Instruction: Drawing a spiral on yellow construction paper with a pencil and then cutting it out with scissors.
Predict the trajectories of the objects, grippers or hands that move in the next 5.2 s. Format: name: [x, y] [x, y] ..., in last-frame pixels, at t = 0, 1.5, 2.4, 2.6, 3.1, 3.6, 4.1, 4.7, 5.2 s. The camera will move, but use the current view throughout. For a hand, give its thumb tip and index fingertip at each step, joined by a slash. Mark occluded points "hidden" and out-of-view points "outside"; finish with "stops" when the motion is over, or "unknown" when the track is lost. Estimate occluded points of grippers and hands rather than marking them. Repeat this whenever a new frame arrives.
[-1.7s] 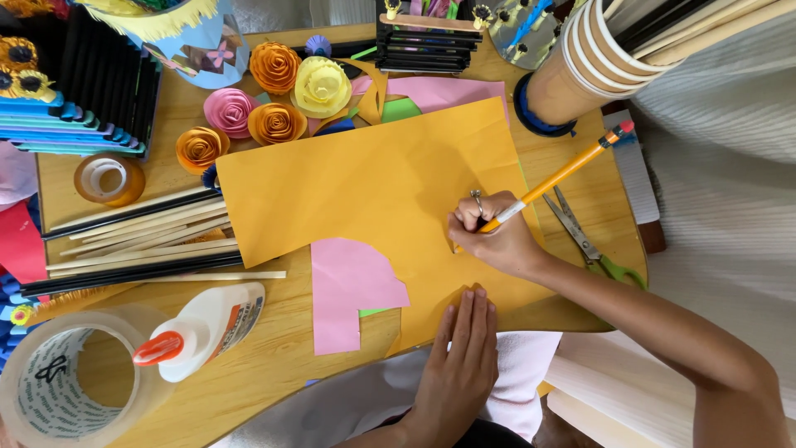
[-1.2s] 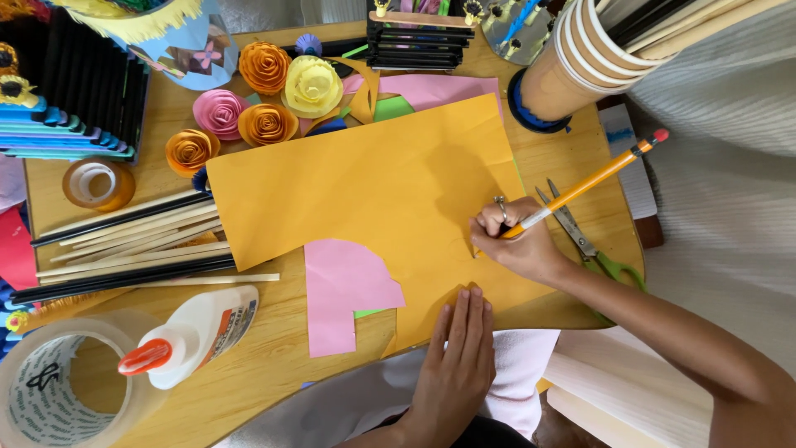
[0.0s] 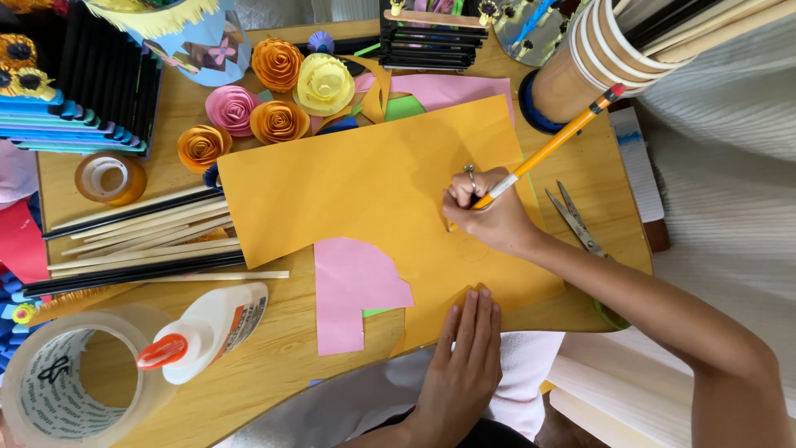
yellow pencil with eraser: [536, 159] [609, 191] [549, 135] [528, 140] [500, 184] [533, 222] [593, 219] [631, 182] [616, 142]
right hand: [444, 203]/[483, 205] [503, 218]/[545, 234] [456, 181]/[493, 187] [437, 190]/[476, 193] [420, 232]/[455, 233] [447, 259]/[489, 262] [489, 246]/[535, 260] [522, 210]/[563, 225] [511, 179]/[549, 192]

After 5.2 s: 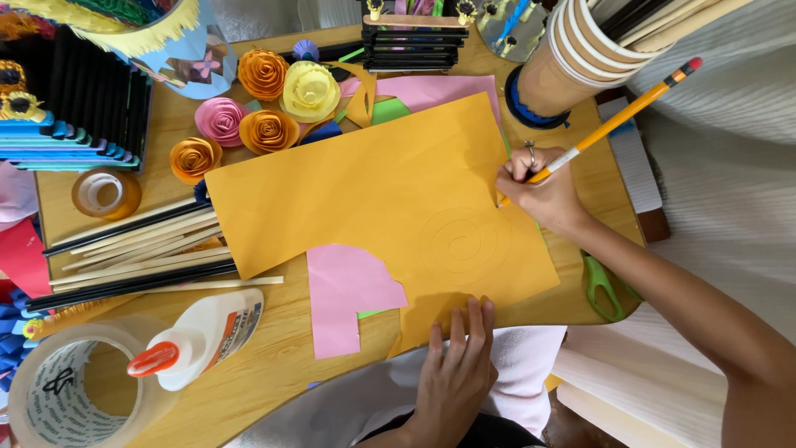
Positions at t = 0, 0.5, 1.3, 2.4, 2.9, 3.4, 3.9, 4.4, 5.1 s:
yellow pencil with eraser: [599, 133] [559, 120] [494, 128] [484, 210] [530, 232] [585, 224] [625, 201] [637, 161] [572, 117]
right hand: [500, 175]/[536, 186] [467, 166]/[502, 172] [415, 182]/[449, 181] [409, 257]/[445, 255] [446, 269]/[488, 269] [483, 257]/[533, 265] [517, 227]/[564, 241] [531, 195]/[570, 204] [480, 160]/[513, 166]

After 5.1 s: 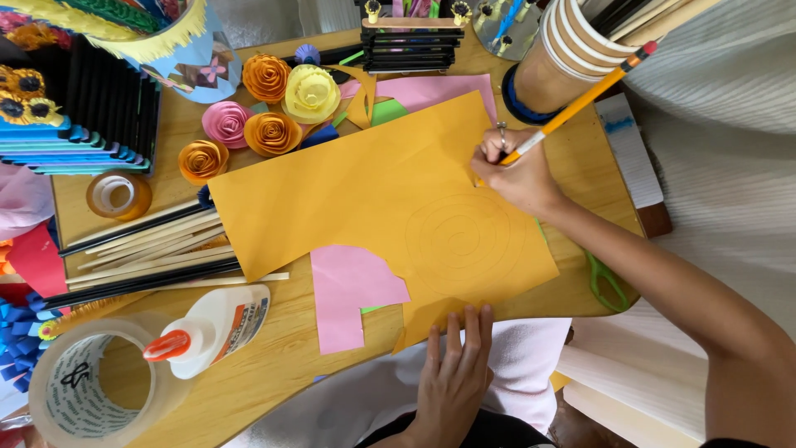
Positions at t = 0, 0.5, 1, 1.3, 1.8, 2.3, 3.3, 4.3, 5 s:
yellow pencil with eraser: [566, 116] [492, 121] [759, 178] [546, 182] [550, 169] [567, 172] stops
green-handled scissors: [596, 265] [596, 265] [596, 265] [596, 265] [596, 265] [596, 265] [598, 245] [622, 254] [534, 400]
large yellow construction paper sheet: [384, 205] [383, 206] [389, 203] [399, 215] [394, 224] [401, 237] [434, 226] [434, 249] [456, 193]
pink paper sheet with cutouts: [356, 276] [356, 276] [356, 276] [356, 276] [356, 276] [356, 276] [317, 228] [321, 241] [340, 247]
left hand: [474, 349]/[486, 308] [473, 350]/[485, 309] [471, 349]/[487, 307] [467, 356]/[471, 319] [471, 410]/[475, 395] [456, 398]/[468, 389] [375, 366]/[355, 328] [351, 333]/[330, 363] [356, 319]/[357, 312]
right hand: [477, 160]/[509, 165] [420, 174]/[449, 173] [580, 201]/[635, 243] [567, 211]/[580, 217] [555, 181]/[560, 159] [552, 332]/[530, 312] [626, 315]/[636, 283] [654, 303]/[662, 276] [533, 400]/[511, 405]

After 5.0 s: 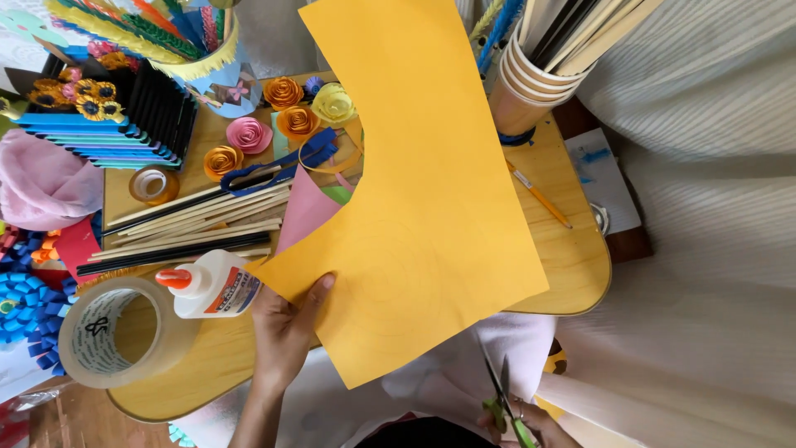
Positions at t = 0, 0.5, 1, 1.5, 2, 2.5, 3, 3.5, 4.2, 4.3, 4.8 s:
green-handled scissors: [504, 399] [481, 380] [472, 372] [470, 367] [468, 368] [468, 369] [469, 366] [462, 358] [466, 351] [464, 350] [463, 339]
large yellow construction paper sheet: [425, 193] [443, 190] [444, 189] [442, 188] [441, 188] [466, 211] [473, 220] [475, 244] [485, 253] [479, 252] [472, 254]
left hand: [326, 280]/[329, 277] [335, 281]/[341, 284] [367, 299]/[360, 291] [368, 307]/[369, 299] [366, 307]/[368, 303] [378, 316]/[376, 305] [383, 325]/[379, 312] [376, 330]/[372, 326] [382, 336]/[384, 325] [380, 334]/[380, 320] [362, 337]/[370, 311]
right hand: [504, 401]/[484, 407] [500, 432]/[472, 392] [482, 414]/[448, 392] [477, 411]/[449, 377] [474, 409]/[447, 402] [470, 412]/[447, 402] [470, 402]/[441, 395] [493, 410]/[433, 403] [487, 396]/[449, 395] [479, 398]/[447, 399] [483, 382]/[462, 383]

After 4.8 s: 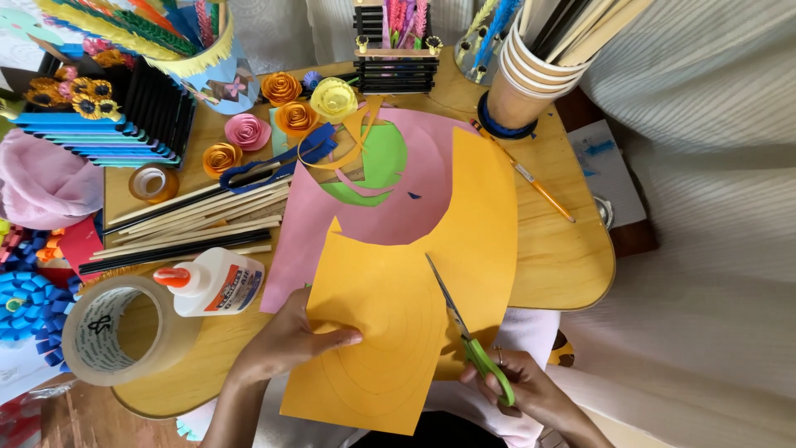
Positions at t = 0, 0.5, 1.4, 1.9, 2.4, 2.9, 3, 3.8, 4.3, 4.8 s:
yellow pencil with eraser: [525, 173] [525, 173] [525, 173] [525, 173] [525, 173] [525, 173] [525, 173] [533, 154] [541, 239] [533, 225]
green-handled scissors: [465, 335] [464, 263] [520, 221] [527, 213] [500, 203] [466, 190] [454, 185] [431, 183] stops
yellow paper piece with spiral: hidden [371, 315] [411, 238] [410, 245] [400, 265] [399, 264] [398, 265] [395, 262] [393, 266] [396, 272]
left hand: [363, 334]/[371, 308] [359, 320]/[364, 301] [390, 321]/[386, 288] [385, 320]/[382, 294] [380, 337]/[379, 315] [384, 327]/[399, 307] [382, 327]/[399, 307] [378, 341]/[394, 315] [366, 344]/[383, 325] [410, 304]/[407, 278]
right hand: [486, 378]/[465, 379] [494, 298]/[483, 320] [553, 268]/[564, 253] [559, 262]/[571, 251] [535, 247]/[548, 231] [510, 240]/[511, 217] [513, 234]/[498, 219] [573, 218]/[575, 210] [601, 247]/[605, 242] [588, 223]/[592, 218]

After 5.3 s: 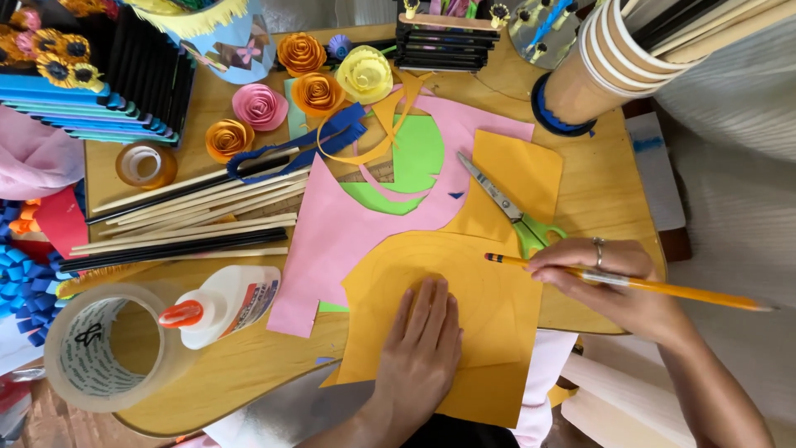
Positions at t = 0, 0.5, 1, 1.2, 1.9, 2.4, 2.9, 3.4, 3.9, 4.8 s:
yellow pencil with eraser: [626, 281] [613, 287] [597, 309] [592, 310] [552, 298] [543, 306] [497, 304] [528, 288] [498, 251] [622, 303]
yellow paper piece with spiral: [433, 302] [433, 304] [434, 305] [434, 308] [432, 309] [429, 310] [427, 310] [428, 310] [405, 305] [384, 314]
left hand: [459, 325]/[452, 299] [458, 338]/[474, 288] [466, 339]/[474, 288] [467, 342]/[475, 290] [460, 323]/[470, 292] [457, 323]/[468, 294] [454, 325]/[466, 295] [454, 324]/[467, 294] [438, 340]/[453, 310] [422, 347]/[442, 326]
right hand: [544, 277]/[534, 271] [506, 267]/[529, 279] [507, 269]/[536, 273] [509, 276]/[527, 276] [472, 249]/[512, 259] [464, 258]/[497, 264] [439, 258]/[467, 259] [457, 254]/[480, 259] [506, 220]/[501, 193] [530, 272]/[558, 259]

